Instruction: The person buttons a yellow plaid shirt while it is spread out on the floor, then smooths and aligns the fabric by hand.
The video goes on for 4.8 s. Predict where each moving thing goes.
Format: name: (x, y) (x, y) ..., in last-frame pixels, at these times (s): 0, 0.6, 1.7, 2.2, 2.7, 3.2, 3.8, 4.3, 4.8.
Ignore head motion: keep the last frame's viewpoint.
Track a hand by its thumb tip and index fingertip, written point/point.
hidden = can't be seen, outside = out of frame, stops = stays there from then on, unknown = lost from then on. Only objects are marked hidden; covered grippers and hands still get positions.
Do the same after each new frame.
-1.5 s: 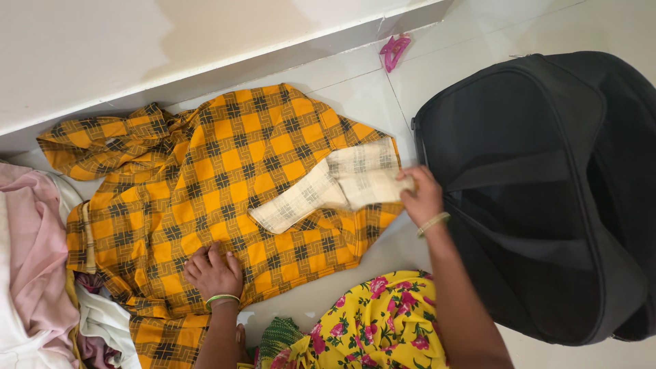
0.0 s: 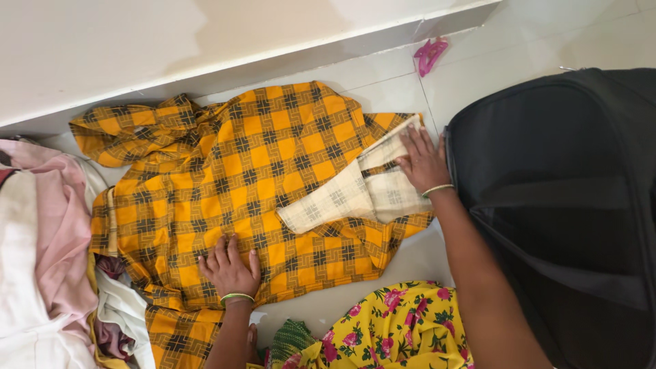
yellow plaid shirt: (256, 200) (255, 201) (254, 199) (258, 203) (257, 206) (257, 199) (268, 206) (266, 211) (273, 226)
left hand: (250, 251)/(233, 236) (248, 251)/(232, 238) (248, 253)/(231, 238) (249, 254)/(232, 239) (248, 253)/(232, 239) (247, 252)/(230, 238) (248, 325)/(233, 285) (185, 307)/(184, 289) (187, 339)/(200, 305)
right hand: (397, 156)/(404, 133) (367, 123)/(370, 122) (289, 209)/(281, 179) (364, 140)/(368, 116) (373, 194)/(371, 166) (411, 223)/(413, 204) (432, 211)/(437, 209) (471, 216)/(466, 203) (481, 260)/(478, 253)

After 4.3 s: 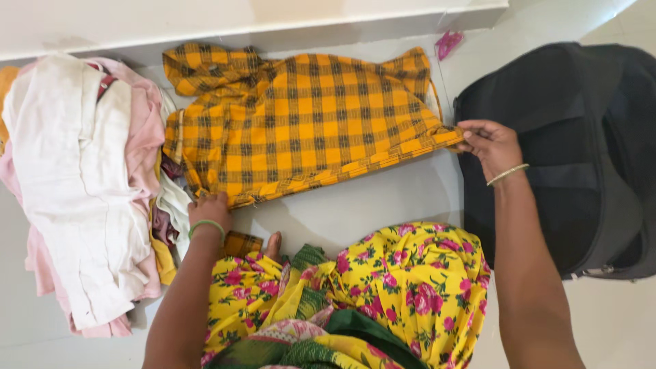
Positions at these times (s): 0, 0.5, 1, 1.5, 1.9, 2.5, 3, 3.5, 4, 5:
yellow plaid shirt: (302, 128) (306, 140) (297, 149) (289, 149) (287, 156) (294, 161) (304, 155) (305, 150) (298, 137) (298, 166)
left hand: (222, 213)/(223, 200) (222, 229)/(237, 206) (261, 181)/(258, 170) (273, 178)/(262, 159) stops
right hand: (461, 141)/(457, 130) (469, 186)/(466, 178) (360, 185)/(360, 170) (389, 137)/(399, 111) (413, 87)/(412, 76) (393, 65)/(392, 66) (367, 57)/(364, 47) (304, 61)/(299, 58) (281, 146)/(278, 123) (428, 102)/(434, 103)

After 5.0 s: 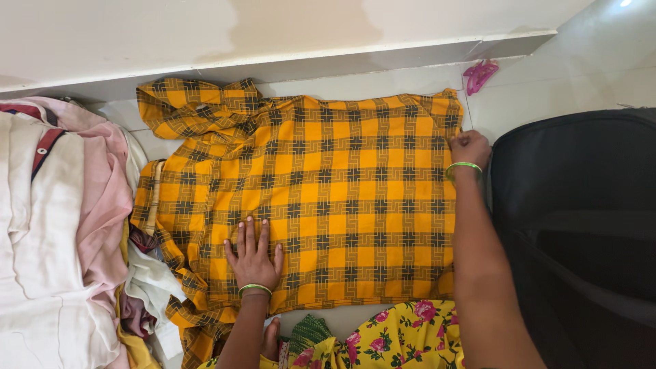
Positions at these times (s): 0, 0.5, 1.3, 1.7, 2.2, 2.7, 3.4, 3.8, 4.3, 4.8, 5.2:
right hand: (454, 137)/(462, 138) (463, 119)/(461, 115) (447, 148)/(460, 131) (404, 145)/(415, 155) (455, 126)/(462, 116) (477, 128)/(492, 106) (339, 181)/(334, 153) (369, 161)/(377, 132) (456, 187)/(463, 175) (441, 239)/(441, 235) (417, 240)/(423, 229)

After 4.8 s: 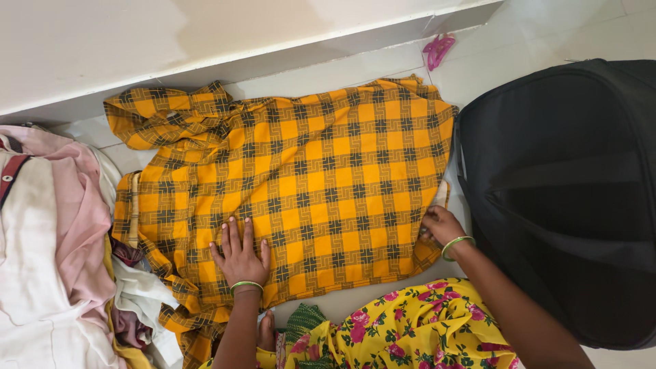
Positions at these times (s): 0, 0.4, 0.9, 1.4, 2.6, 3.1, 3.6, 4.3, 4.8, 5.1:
yellow plaid shirt: (279, 197) (278, 196) (278, 195) (277, 194) (296, 198) (293, 197) (297, 192) (292, 192) (296, 193) (297, 194)
left hand: (262, 240)/(247, 219) (261, 240)/(246, 219) (261, 240)/(246, 218) (261, 239)/(246, 218) (213, 196)/(195, 172) (238, 180)/(229, 166) (168, 157)/(151, 133) (207, 166)/(185, 140) (186, 164)/(164, 140) (187, 163)/(165, 139)
right hand: (423, 218)/(422, 215) (399, 222)/(403, 211) (415, 211)/(429, 198) (446, 208)/(456, 197) (380, 188)/(381, 162) (351, 173)/(355, 155) (398, 127)/(407, 105) (360, 143)/(363, 115) (460, 117)/(480, 106) (466, 120)/(472, 119)

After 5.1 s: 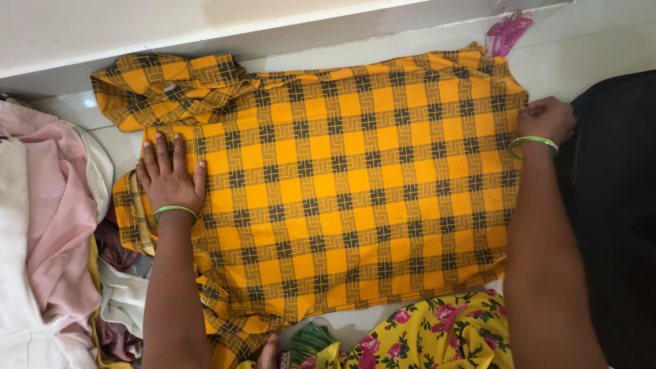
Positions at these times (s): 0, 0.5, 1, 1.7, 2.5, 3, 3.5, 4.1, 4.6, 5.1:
yellow plaid shirt: (320, 192) (317, 191) (317, 190) (319, 192) (315, 210) (312, 215) (304, 206) stops
left hand: (200, 161)/(177, 134) (201, 161)/(177, 133) (201, 160)/(178, 134) (270, 162)/(260, 134) (281, 176)/(280, 162) (377, 144)/(379, 131) (395, 134)/(399, 130) (415, 101)/(417, 96) (436, 192)/(451, 180) (452, 105)/(453, 96)
right hand: (524, 111)/(532, 110) (475, 136)/(494, 114) (499, 129)/(519, 113) (416, 146)/(423, 115) (516, 137)/(531, 136) (442, 232)/(439, 223) (485, 208)/(498, 186) (503, 199)/(504, 191) (510, 202)/(522, 175) (489, 204)/(486, 186)

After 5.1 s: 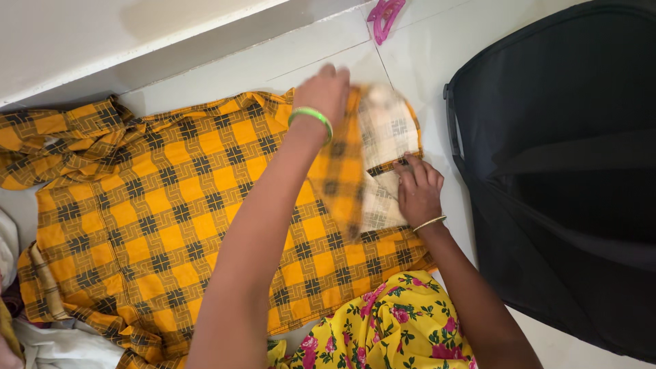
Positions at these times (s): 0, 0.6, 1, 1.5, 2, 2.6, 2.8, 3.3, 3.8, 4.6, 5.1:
yellow plaid shirt: (215, 220) (214, 220) (217, 216) (227, 217) (235, 213) (233, 215) (235, 213) (231, 213) (233, 217) (240, 215) (236, 211)
left hand: (343, 92)/(344, 82) (298, 158)/(295, 155) (330, 191)/(317, 159) (334, 199)/(331, 176) (334, 200)/(332, 175) (333, 200)/(330, 177) (333, 200)/(332, 178) (332, 204)/(333, 179) (332, 203)/(322, 170) (333, 202)/(324, 169) (334, 200)/(324, 164)
right hand: (403, 182)/(397, 166) (377, 155)/(387, 147) (408, 96)/(412, 84) (368, 82)/(369, 76) (393, 21)/(385, 10) (296, 73)/(301, 69) (299, 63)/(300, 61) (285, 77)/(282, 70) (353, 135)/(346, 104) (407, 60)/(414, 55) (337, 161)/(333, 129)

